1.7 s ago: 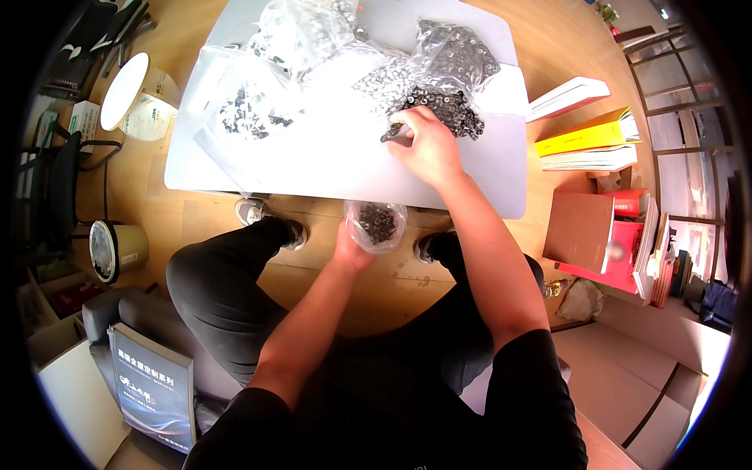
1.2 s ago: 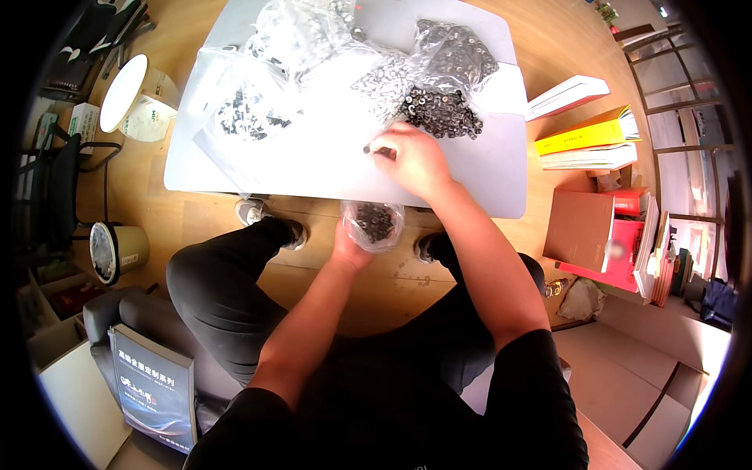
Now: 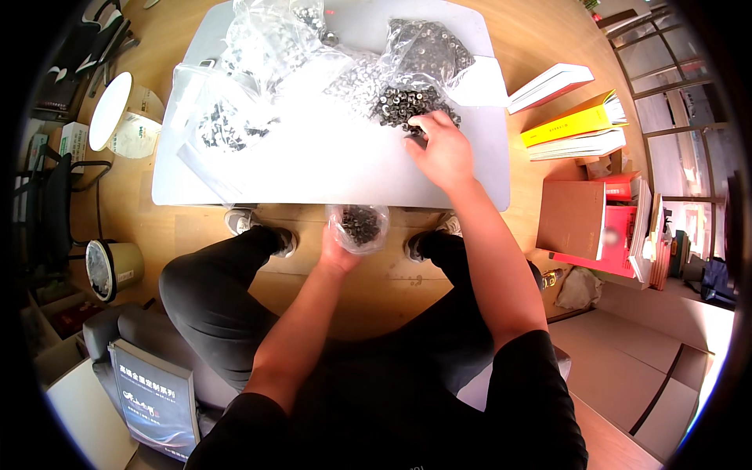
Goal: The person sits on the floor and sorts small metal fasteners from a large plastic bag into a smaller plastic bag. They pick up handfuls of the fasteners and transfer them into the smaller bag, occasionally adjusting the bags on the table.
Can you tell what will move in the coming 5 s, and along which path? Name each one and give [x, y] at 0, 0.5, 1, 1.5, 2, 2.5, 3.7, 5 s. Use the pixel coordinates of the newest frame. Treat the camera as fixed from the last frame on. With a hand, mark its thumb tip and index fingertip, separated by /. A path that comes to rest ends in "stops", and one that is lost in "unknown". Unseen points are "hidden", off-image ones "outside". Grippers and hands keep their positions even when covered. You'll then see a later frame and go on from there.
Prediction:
handful of dark metal nuts: [415, 129] [417, 132] [407, 161] [404, 164] [404, 164] [373, 216] hidden hidden
right hand: [410, 140]/[414, 124] [409, 138]/[414, 125] [406, 178]/[402, 145] [402, 183]/[398, 154] [408, 181]/[402, 151] [376, 228]/[366, 211] [396, 168]/[394, 145] [376, 220]/[366, 202]

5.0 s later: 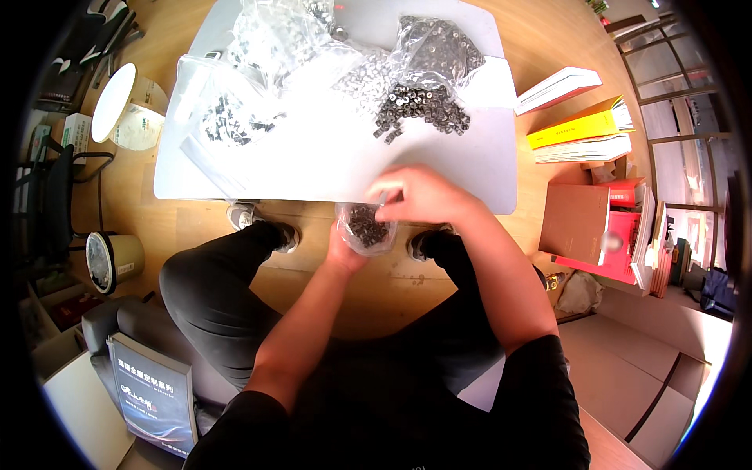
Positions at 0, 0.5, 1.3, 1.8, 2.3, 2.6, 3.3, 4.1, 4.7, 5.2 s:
handful of dark metal nuts: hidden [395, 132] [398, 137] [371, 208] hidden hidden hidden hidden hidden hidden
handful of dark metal nuts: hidden hidden hidden hidden hidden [420, 132] [381, 130] hidden hidden hidden
handful of dark metal nuts: hidden hidden hidden hidden hidden hidden hidden hidden [406, 137] [411, 155]
right hand: [382, 219]/[372, 201] [392, 146]/[395, 121] [391, 146]/[399, 131] [368, 217]/[365, 204] [399, 145]/[403, 124] [412, 138]/[415, 122] [375, 144]/[385, 124] [375, 199]/[370, 186] [399, 149]/[403, 129] [409, 178]/[406, 131]

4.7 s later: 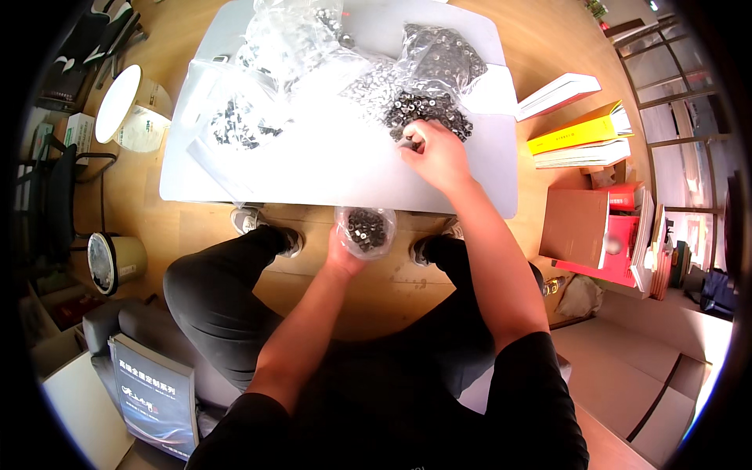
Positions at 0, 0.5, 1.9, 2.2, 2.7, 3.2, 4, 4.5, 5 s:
handful of dark metal nuts: [410, 143] [415, 160] hidden hidden hidden hidden hidden hidden hidden
handful of dark metal nuts: hidden hidden hidden [399, 129] [393, 138] [384, 169] hidden hidden hidden
handful of dark metal nuts: hidden hidden hidden hidden hidden hidden [447, 132] [448, 158] [458, 167]
right hand: [403, 155]/[407, 135] [413, 183]/[410, 137] [394, 184]/[387, 160] [395, 149]/[396, 120] [389, 149]/[388, 132] [393, 186]/[375, 168] [440, 141]/[442, 117] [440, 169]/[440, 146] [454, 183]/[454, 158]

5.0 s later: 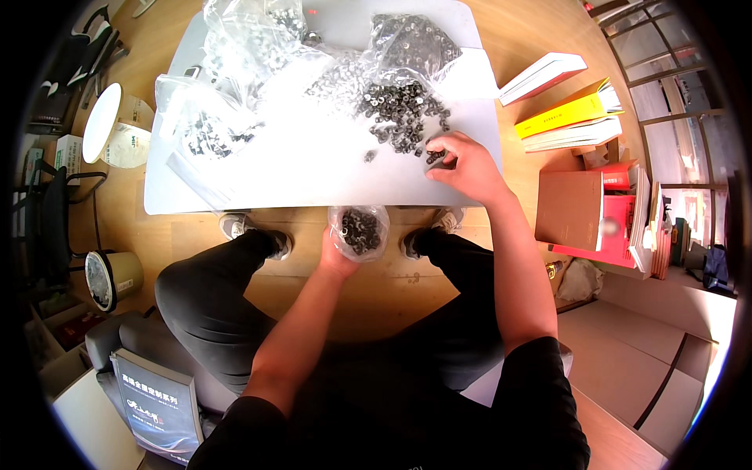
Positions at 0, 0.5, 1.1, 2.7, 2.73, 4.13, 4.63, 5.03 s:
handful of dark metal nuts: [436, 156] [430, 158] [401, 185] [379, 210] [375, 216] hidden hidden hidden
right hand: [434, 173]/[432, 148] [431, 179]/[423, 151] [406, 198]/[388, 179] [381, 223]/[374, 207] [381, 221]/[374, 205] [374, 193]/[372, 176] [380, 164]/[378, 137] [369, 173]/[367, 150]

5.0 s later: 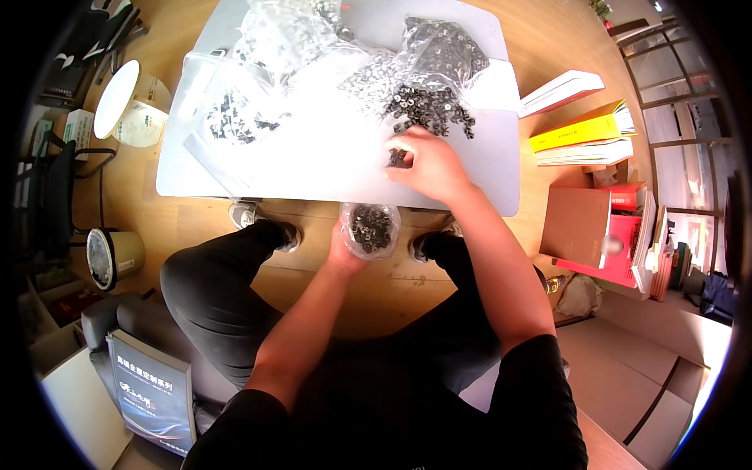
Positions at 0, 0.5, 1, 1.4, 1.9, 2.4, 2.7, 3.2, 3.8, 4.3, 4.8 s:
handful of dark metal nuts: hidden hidden [437, 138] [427, 151] [414, 168] hidden hidden hidden hidden hidden hidden
handful of dark metal nuts: hidden hidden hidden hidden hidden hidden [416, 136] [409, 147] [382, 172] hidden hidden
right hand: [392, 173]/[392, 150] [402, 183]/[400, 166] [428, 148]/[433, 130] [421, 164]/[421, 143] [418, 185]/[407, 162] [403, 191]/[394, 171] [412, 152]/[414, 129] [405, 160]/[400, 139] [387, 185]/[373, 168] [444, 139]/[449, 119] [452, 140]/[460, 127]

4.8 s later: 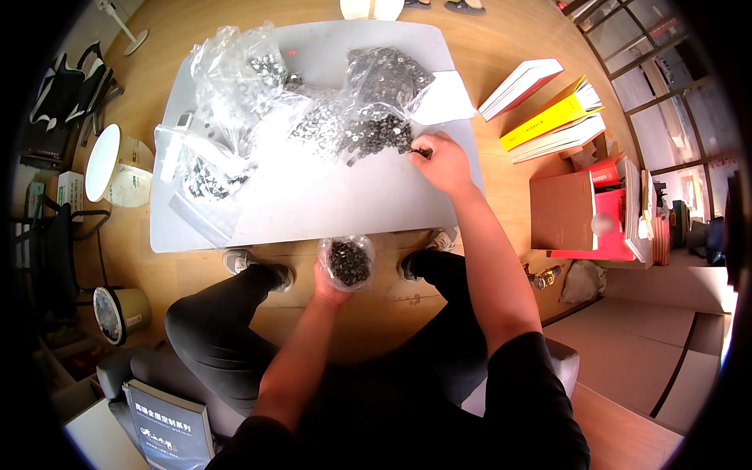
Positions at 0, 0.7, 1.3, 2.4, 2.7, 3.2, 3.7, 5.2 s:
handful of dark metal nuts: [422, 153] [402, 186] hidden hidden hidden hidden hidden hidden
handful of dark metal nuts: hidden hidden hidden [411, 153] [406, 153] [389, 184] hidden hidden
right hand: [410, 160]/[417, 146] [407, 204]/[391, 178] [372, 236]/[357, 223] [403, 157]/[406, 147] [402, 161]/[400, 146] [394, 201]/[381, 181] [376, 206]/[367, 190] [401, 202]/[391, 182]

